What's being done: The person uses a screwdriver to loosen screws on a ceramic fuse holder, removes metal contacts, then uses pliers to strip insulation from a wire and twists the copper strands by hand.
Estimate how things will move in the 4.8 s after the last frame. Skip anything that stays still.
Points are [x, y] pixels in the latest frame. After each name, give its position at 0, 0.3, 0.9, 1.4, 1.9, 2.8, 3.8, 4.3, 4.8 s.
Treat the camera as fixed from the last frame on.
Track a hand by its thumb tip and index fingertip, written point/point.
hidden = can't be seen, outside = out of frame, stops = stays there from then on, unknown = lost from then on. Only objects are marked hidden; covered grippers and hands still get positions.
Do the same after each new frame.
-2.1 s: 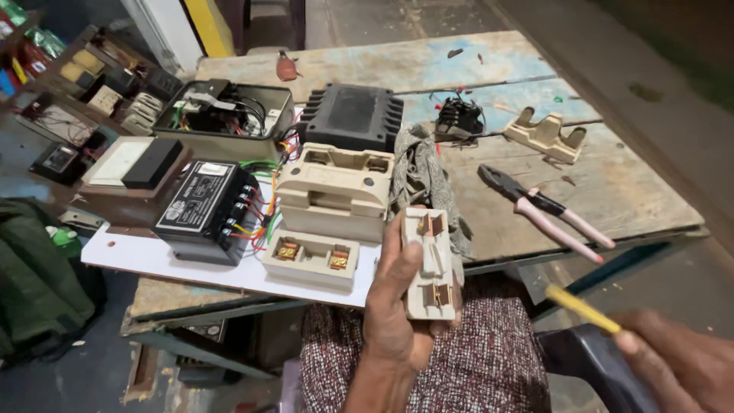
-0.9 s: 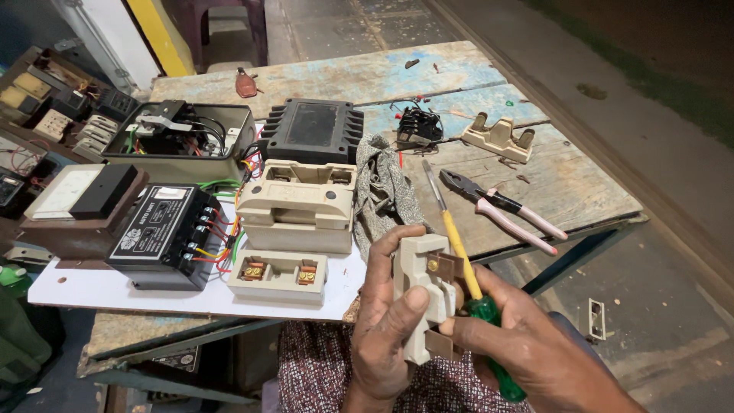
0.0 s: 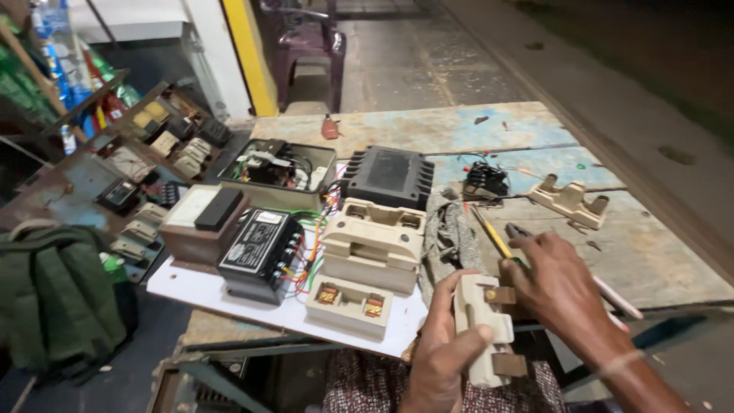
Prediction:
small white ceramic fuse carrier: [484, 329] [504, 293] [392, 300] [351, 276] [341, 275] [351, 274] [338, 284] [332, 273] [329, 271]
left hand: [486, 331]/[473, 272] [497, 339]/[499, 251] [373, 261]/[374, 272] [324, 295]/[330, 244] [319, 272]/[328, 247] [331, 260]/[335, 261] [321, 250]/[337, 269] [317, 255]/[335, 263] [319, 260]/[331, 259]
right hand: [508, 267]/[516, 246] [512, 293]/[490, 258] [404, 284]/[390, 300] [353, 296]/[361, 274] [332, 289]/[351, 267] [336, 287]/[355, 256] [327, 273]/[347, 273] [331, 258]/[347, 280] [332, 262]/[347, 285]

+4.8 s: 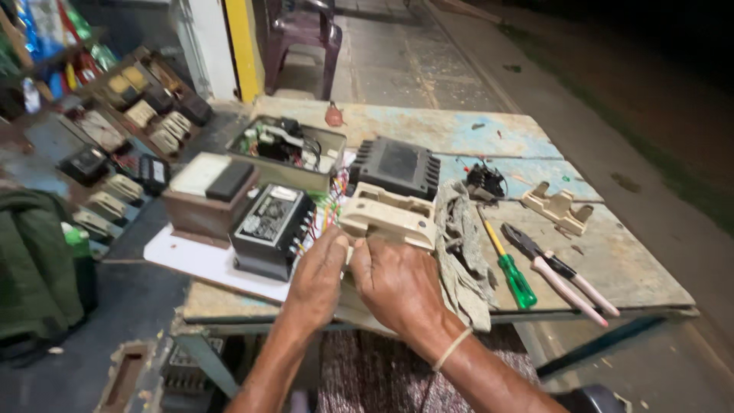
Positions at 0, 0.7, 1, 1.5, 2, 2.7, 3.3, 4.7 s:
small white ceramic fuse carrier: [349, 254] [378, 272] stops
large beige ceramic fuse carrier: [556, 210] [556, 210] [560, 206] [546, 235] [500, 281] [505, 294] [498, 292] [502, 300]
green and yellow screwdriver: [505, 258] [505, 258] [505, 258] [505, 258] [505, 258] [676, 254] [620, 253] [599, 274]
left hand: [342, 241]/[351, 242] [505, 290]/[523, 267] [547, 278]/[545, 270] [546, 229]/[547, 218] [480, 247]/[503, 261] [489, 250]/[500, 264] [478, 262]/[498, 255] [480, 266]/[504, 266]
right hand: [360, 243]/[367, 268] [585, 202]/[609, 181] [562, 212]/[579, 209] [557, 257]/[571, 262] [522, 297]/[529, 271] outside outside/[704, 240] outside/[707, 289]

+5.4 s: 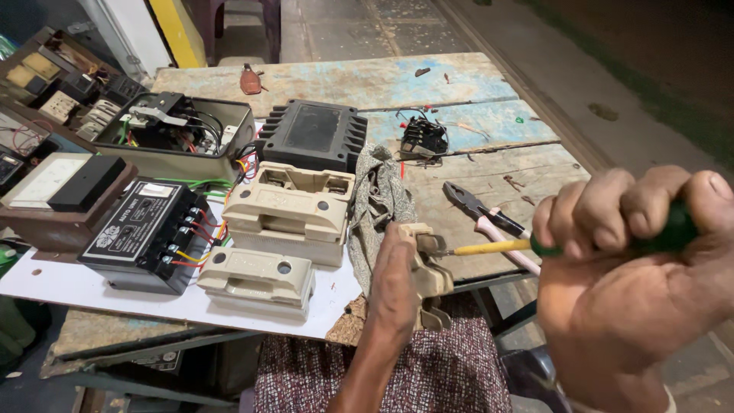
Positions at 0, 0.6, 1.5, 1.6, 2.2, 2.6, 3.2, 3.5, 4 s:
green and yellow screwdriver: [539, 244] [519, 255] [538, 243] [540, 247] [586, 309] [572, 318] [572, 330] [570, 331] [564, 333]
left hand: [400, 242]/[394, 227] [396, 255]/[423, 259] [396, 249]/[409, 240] [397, 248]/[398, 235] [384, 242]/[412, 237] [384, 242]/[413, 236] [386, 244]/[411, 239] stops
right hand: [709, 195]/[632, 254] [697, 190]/[619, 272] [576, 260]/[592, 217] [590, 260]/[603, 226] [637, 320]/[663, 305] [623, 340]/[656, 327] [632, 379]/[631, 342] [626, 361]/[635, 340] [620, 344]/[634, 338]

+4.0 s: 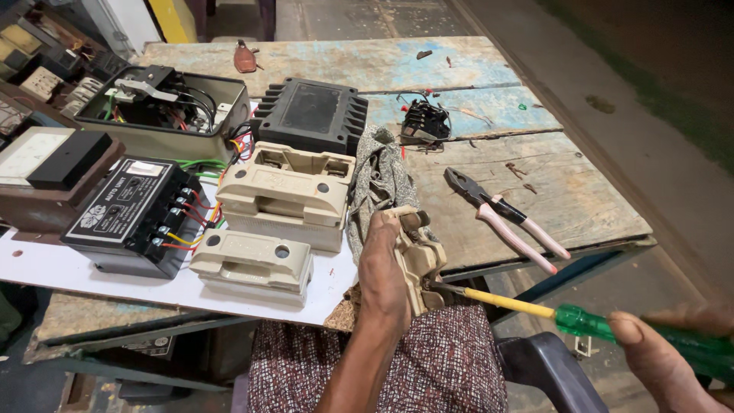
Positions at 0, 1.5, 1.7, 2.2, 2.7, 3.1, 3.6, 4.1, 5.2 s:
large beige ceramic fuse carrier: [419, 258] [427, 267] [428, 262] [425, 263] [426, 264] [420, 262] [428, 268] [430, 273] [456, 274]
green and yellow screwdriver: [567, 317] [537, 282] [537, 274] [548, 290] [553, 301] [627, 266] [600, 262] [590, 285] [509, 304]
left hand: [387, 222]/[412, 219] [388, 220]/[415, 227] [389, 216]/[417, 226] [388, 216]/[418, 225] [391, 212]/[420, 224] [386, 215]/[414, 222] [409, 255]/[427, 221] [413, 264]/[438, 230] [443, 277]/[458, 227]
right hand: [624, 329]/[637, 323] [665, 219]/[583, 278] [609, 241]/[619, 263] [591, 293]/[611, 267] [585, 317]/[606, 273] [662, 274]/[684, 259] [665, 262]/[670, 265] [654, 299]/[670, 298] [470, 311]/[471, 260]

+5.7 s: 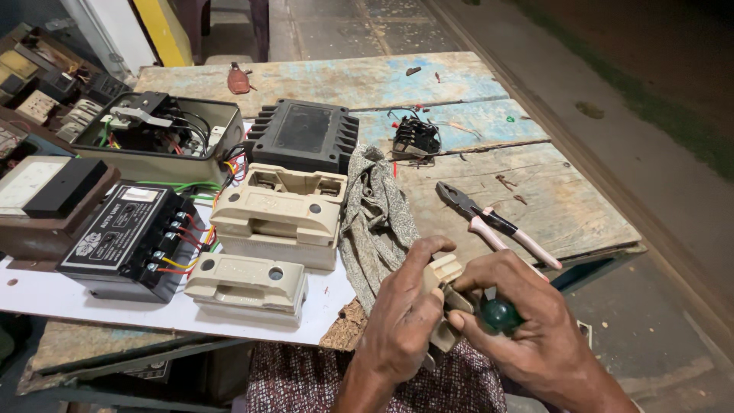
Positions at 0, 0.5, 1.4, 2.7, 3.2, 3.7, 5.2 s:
large beige ceramic fuse carrier: [446, 296] [447, 299] [440, 283] [449, 297] [442, 284] [443, 283] [426, 307]
green and yellow screwdriver: [498, 314] [496, 315] [484, 338] [506, 308] [506, 302] [499, 324] [507, 296]
left hand: [437, 299]/[450, 248] [439, 298]/[453, 259] [439, 299]/[436, 245] [440, 302]/[449, 254] [441, 307]/[438, 249] [440, 307]/[437, 247] [402, 262]/[432, 249]
right hand: [455, 322]/[457, 284] [456, 327]/[463, 307] [468, 319]/[458, 295] [461, 327]/[465, 305] [466, 321]/[475, 314] [468, 314]/[464, 300] [471, 308]/[474, 312]

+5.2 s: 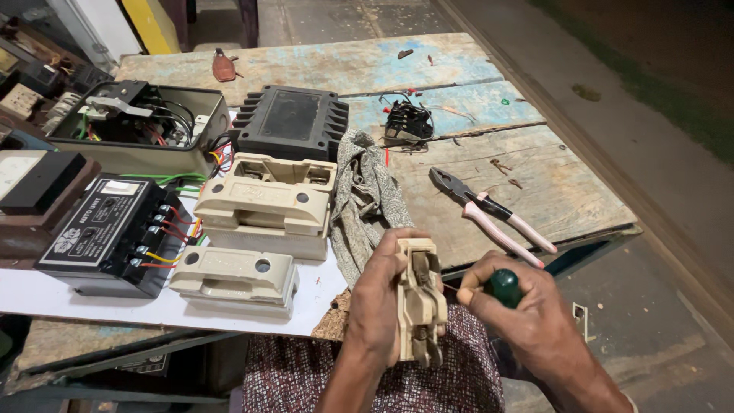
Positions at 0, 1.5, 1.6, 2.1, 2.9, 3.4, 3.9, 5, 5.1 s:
large beige ceramic fuse carrier: [420, 299] [426, 309] [427, 308] [424, 305] [417, 291] [436, 213] hidden [436, 220] [436, 220]
green and yellow screwdriver: [503, 286] [490, 308] [491, 308] [516, 325] [582, 242] [568, 229] [563, 245] [589, 281] [588, 278]
left hand: [394, 254]/[426, 239] [414, 276]/[436, 246] [414, 278]/[433, 245] [417, 285]/[422, 239] [399, 262]/[419, 231] [444, 187]/[406, 162] [455, 207]/[441, 180] [468, 294]/[464, 316] [467, 294]/[461, 318]
right hand: [466, 299]/[470, 303] [452, 292]/[454, 285] [453, 293]/[455, 284] [466, 313]/[462, 308] [538, 241]/[533, 237] [530, 217]/[527, 215] [526, 228]/[525, 223] [543, 269]/[535, 274] [543, 266]/[535, 273]

